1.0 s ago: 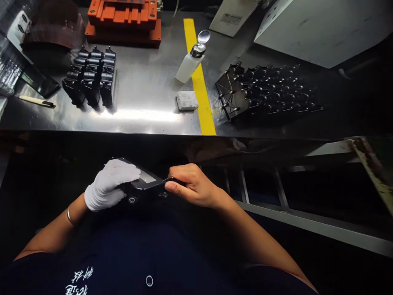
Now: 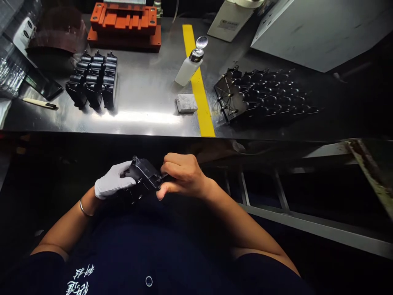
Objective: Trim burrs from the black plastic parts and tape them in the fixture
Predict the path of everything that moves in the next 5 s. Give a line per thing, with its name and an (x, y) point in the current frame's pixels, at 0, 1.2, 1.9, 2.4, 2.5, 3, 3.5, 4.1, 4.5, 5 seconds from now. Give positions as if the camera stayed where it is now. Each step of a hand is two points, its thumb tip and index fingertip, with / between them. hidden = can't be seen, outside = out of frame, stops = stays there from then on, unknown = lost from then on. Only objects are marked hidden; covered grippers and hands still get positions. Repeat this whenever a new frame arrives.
black ribbed plastic housing: (142, 177) (127, 164) (132, 173) (133, 175) (133, 174) (133, 172) (130, 167) (140, 151) (127, 162) (123, 163)
thin metal deburring knife: (167, 176) (161, 164) (166, 163) (161, 167) (156, 170) (163, 189) (163, 186) (183, 167) (173, 167) (171, 165)
left hand: (137, 181)/(143, 167) (128, 162)/(133, 159) (131, 169)/(138, 167) (133, 173)/(139, 171) (134, 181)/(141, 169) (135, 177)/(141, 168) (129, 169)/(136, 164) (132, 173)/(136, 163) (133, 163)/(132, 149) (128, 166)/(131, 156)
right hand: (155, 199)/(169, 179) (161, 156)/(148, 161) (161, 160)/(158, 162) (156, 166)/(152, 169) (158, 170)/(152, 175) (153, 206)/(163, 193) (159, 190)/(166, 188) (168, 162)/(177, 150) (157, 161)/(155, 162) (158, 160)/(159, 162)

